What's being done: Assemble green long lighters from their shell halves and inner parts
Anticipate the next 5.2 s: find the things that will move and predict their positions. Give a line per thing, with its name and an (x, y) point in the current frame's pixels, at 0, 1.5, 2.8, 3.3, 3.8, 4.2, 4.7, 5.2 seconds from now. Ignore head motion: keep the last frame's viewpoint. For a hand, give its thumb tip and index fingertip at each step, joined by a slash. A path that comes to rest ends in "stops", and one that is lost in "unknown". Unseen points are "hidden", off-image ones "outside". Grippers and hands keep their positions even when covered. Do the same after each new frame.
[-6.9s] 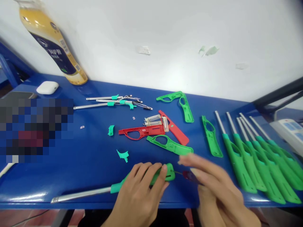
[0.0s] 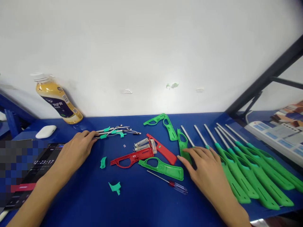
metal nozzle tube with teal collar and wires: (103, 136) (102, 131) (102, 130) (102, 151) (125, 211) (123, 218) (114, 210) (106, 208)
green lighter shell half: (170, 129) (170, 129) (170, 122) (164, 152) (152, 216) (144, 212) stops
left hand: (98, 143)/(95, 137) (98, 137)/(99, 132) (96, 138)/(99, 131) (88, 160)/(96, 149) unknown
right hand: (181, 157)/(183, 152) (127, 138)/(129, 130) (165, 126)/(169, 120) unknown

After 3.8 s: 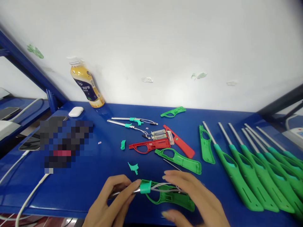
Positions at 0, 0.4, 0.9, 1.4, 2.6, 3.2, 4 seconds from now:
metal nozzle tube with teal collar and wires: (145, 187) (141, 193) (133, 185) (126, 181) (127, 182) stops
green lighter shell half: (169, 197) (161, 193) (160, 192) (159, 193) (165, 194) stops
right hand: (167, 207)/(166, 178) (167, 195)/(159, 192) (169, 189)/(155, 187) (161, 188)/(148, 184) (180, 199)/(173, 194) (175, 197)/(169, 197) (175, 199)/(169, 197)

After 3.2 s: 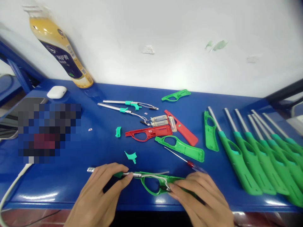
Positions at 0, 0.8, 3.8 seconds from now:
left hand: (118, 184)/(131, 176) (122, 171)/(132, 159) (122, 167)/(123, 154)

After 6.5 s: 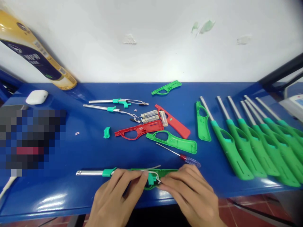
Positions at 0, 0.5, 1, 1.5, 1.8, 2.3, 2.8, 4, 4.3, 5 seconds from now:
metal nozzle tube with teal collar and wires: (114, 173) (114, 173) (113, 175) (112, 175) (112, 176) (113, 176) (115, 177) (110, 179) stops
left hand: (130, 184)/(147, 174) (130, 190)/(147, 174) (138, 191)/(148, 177) (135, 196)/(146, 183) (141, 189)/(150, 177) (142, 189)/(150, 175) (124, 184)/(137, 174) (102, 159)/(111, 152) (91, 142)/(98, 137) (94, 143)/(100, 138)
right hand: (167, 181)/(162, 184) (166, 180)/(161, 182) (169, 183)/(163, 186) (167, 182)/(163, 188) (168, 180)/(163, 182) (167, 184)/(161, 180) (165, 183)/(161, 181) (190, 152)/(184, 141) (185, 149)/(179, 142) (193, 130)/(190, 119)

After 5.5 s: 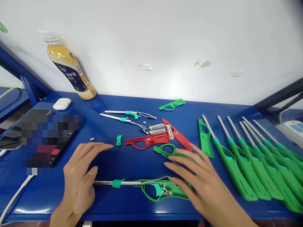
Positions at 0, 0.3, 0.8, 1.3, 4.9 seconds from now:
clear gas tank: (157, 127) (157, 127) (157, 127) (157, 127) (164, 192)
left hand: (94, 160)/(112, 148) (110, 165)/(119, 157) (136, 186)/(150, 181) (136, 182)/(149, 176) (148, 181)/(156, 187)
right hand: (173, 176)/(165, 164) (173, 182)/(160, 182) (171, 188)/(161, 187) (174, 155)/(165, 150) unknown

